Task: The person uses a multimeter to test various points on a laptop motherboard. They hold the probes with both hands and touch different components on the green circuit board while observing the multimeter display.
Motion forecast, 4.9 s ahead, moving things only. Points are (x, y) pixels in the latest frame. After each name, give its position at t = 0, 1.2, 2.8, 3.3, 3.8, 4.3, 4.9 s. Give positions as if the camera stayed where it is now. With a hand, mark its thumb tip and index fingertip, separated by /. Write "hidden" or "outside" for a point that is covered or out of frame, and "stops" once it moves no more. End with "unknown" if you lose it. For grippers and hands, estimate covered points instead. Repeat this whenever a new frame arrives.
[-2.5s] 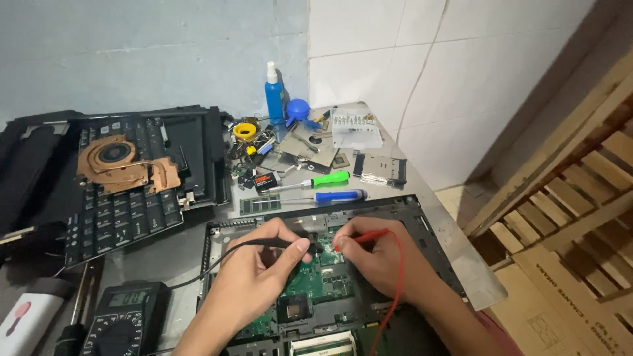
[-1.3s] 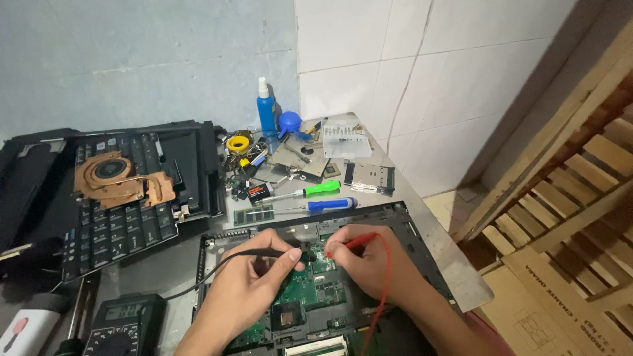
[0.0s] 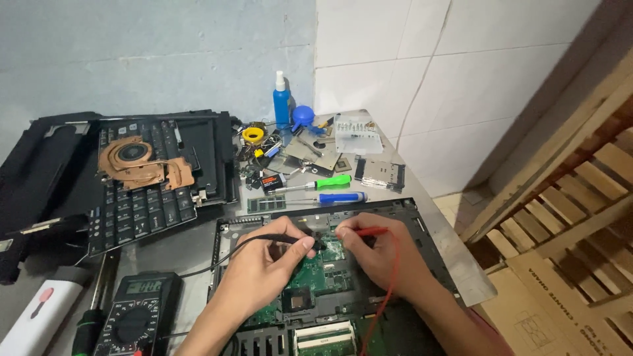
red multimeter probe: (366, 231) (384, 237) hidden hidden hidden (298, 269) (309, 265)
black multimeter probe: (289, 239) (281, 230) hidden hidden hidden (193, 270) (198, 269)
left hand: (309, 242)/(307, 258) (296, 229)/(296, 238) unknown
right hand: (344, 235)/(339, 237) (359, 228)/(366, 236) unknown

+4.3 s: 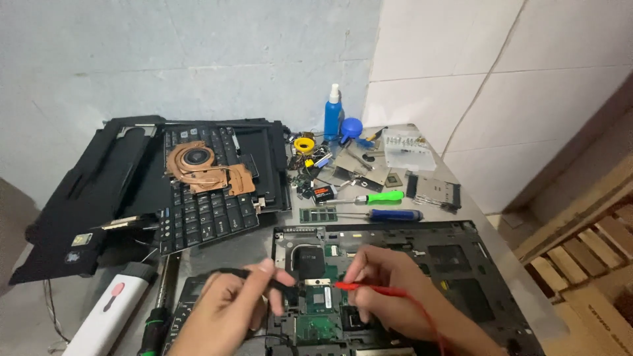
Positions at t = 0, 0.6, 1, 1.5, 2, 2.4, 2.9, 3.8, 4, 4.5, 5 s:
red multimeter probe: (368, 289) (374, 285) (371, 266) (357, 245) (337, 237) (323, 230) (364, 247) (396, 289) stops
black multimeter probe: (262, 280) (265, 279) (266, 267) (273, 260) (274, 261) (275, 262) (276, 259) (305, 295) stops
left hand: (267, 264)/(288, 300) (270, 270)/(291, 283) (275, 254)/(291, 281) (272, 240)/(292, 271) (275, 248)/(293, 274) (278, 249)/(292, 278) (275, 248)/(296, 272) (325, 296)/(334, 294) (324, 294)/(333, 293) (324, 298)/(333, 295) (325, 300)/(334, 295)
right hand: (362, 299)/(354, 292) (359, 290)/(359, 295) (351, 267)/(351, 281) (341, 243)/(349, 275) (325, 239)/(340, 258) (314, 246)/(325, 265) (355, 252)/(347, 263) (380, 294)/(378, 299) (382, 296)/(383, 302) (383, 295)/(379, 297) (382, 292)/(384, 297)

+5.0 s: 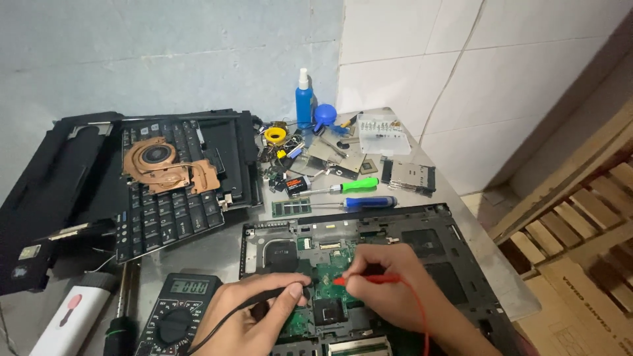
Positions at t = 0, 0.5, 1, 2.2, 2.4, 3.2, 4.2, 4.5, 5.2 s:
red multimeter probe: (369, 280) (374, 271) (338, 281) (333, 292) (333, 293) (331, 298) (335, 291) (331, 293) (329, 295)
black multimeter probe: (275, 292) (252, 280) (237, 289) stops
left hand: (295, 293)/(305, 287) (267, 281)/(283, 274) (257, 288)/(269, 297) (255, 289)/(265, 297) (254, 288)/(265, 300) (253, 288)/(264, 296) (254, 286)/(265, 295) (254, 287)/(265, 296) (255, 288)/(263, 304)
right hand: (354, 281)/(356, 286) (354, 279)/(355, 283) (326, 296)/(324, 295) (316, 308)/(316, 309) (317, 309)/(313, 311) (316, 311)/(312, 310) (317, 304)/(316, 303) (315, 306)/(313, 307) (314, 307)/(311, 308)

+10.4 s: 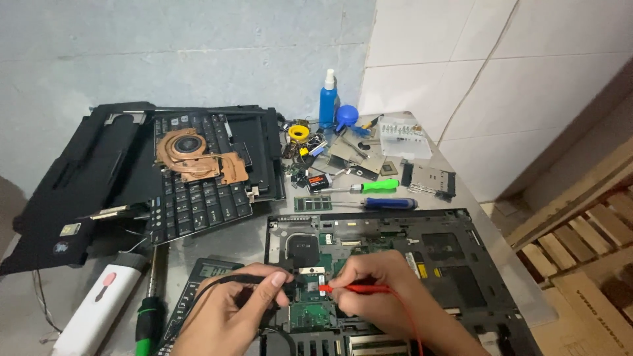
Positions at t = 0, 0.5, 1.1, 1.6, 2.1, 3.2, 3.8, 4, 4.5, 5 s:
red multimeter probe: (358, 288) (356, 285) (358, 289) (347, 287) (337, 299) (351, 303) (348, 307) (343, 312) (386, 287) (406, 279)
left hand: (278, 279)/(287, 291) (276, 276)/(285, 288) (276, 277)/(285, 289) (268, 271)/(282, 276) (269, 271)/(283, 275) (271, 273)/(285, 278) (271, 273)/(285, 279) (271, 274)/(285, 279) (271, 275)/(284, 279) (280, 283)/(290, 293)
right hand: (335, 300)/(337, 301) (342, 297)/(338, 295) (341, 300)/(341, 298) (336, 296)/(326, 296) (324, 322)/(332, 314) (334, 320)/(342, 316) (333, 324)/(340, 325) (332, 331)/(336, 329) (347, 311)/(376, 320) (378, 264)/(377, 272)

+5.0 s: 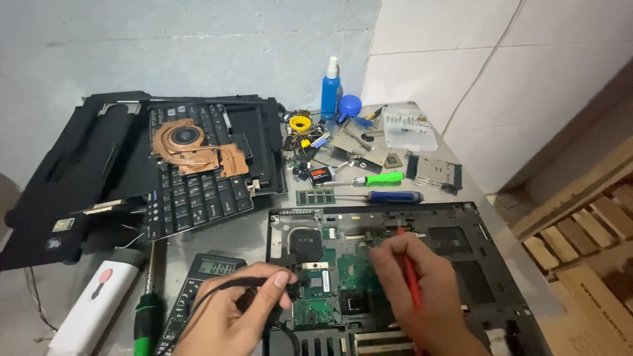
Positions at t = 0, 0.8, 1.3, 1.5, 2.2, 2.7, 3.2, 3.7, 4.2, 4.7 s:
red multimeter probe: (410, 275) (464, 323) (449, 323) (453, 326) (453, 350) outside outside outside (438, 333) (400, 289)
black multimeter probe: (262, 282) (346, 330) (339, 318) (335, 315) (344, 334) (346, 341) (343, 337) (334, 327) (296, 297) (276, 279)
left hand: (281, 279)/(291, 289) (369, 334)/(376, 329) (360, 316)/(371, 317) (355, 314)/(370, 316) (367, 339)/outside (369, 346)/outside (369, 343)/outside (352, 331)/outside (311, 290)/(337, 307) (295, 274)/(304, 316)
right hand: (382, 260)/(381, 268) (445, 338)/(423, 326) (430, 333)/(416, 327) (436, 336)/(419, 332) outside outside outside outside (412, 346)/(400, 348) (382, 300)/(372, 290)

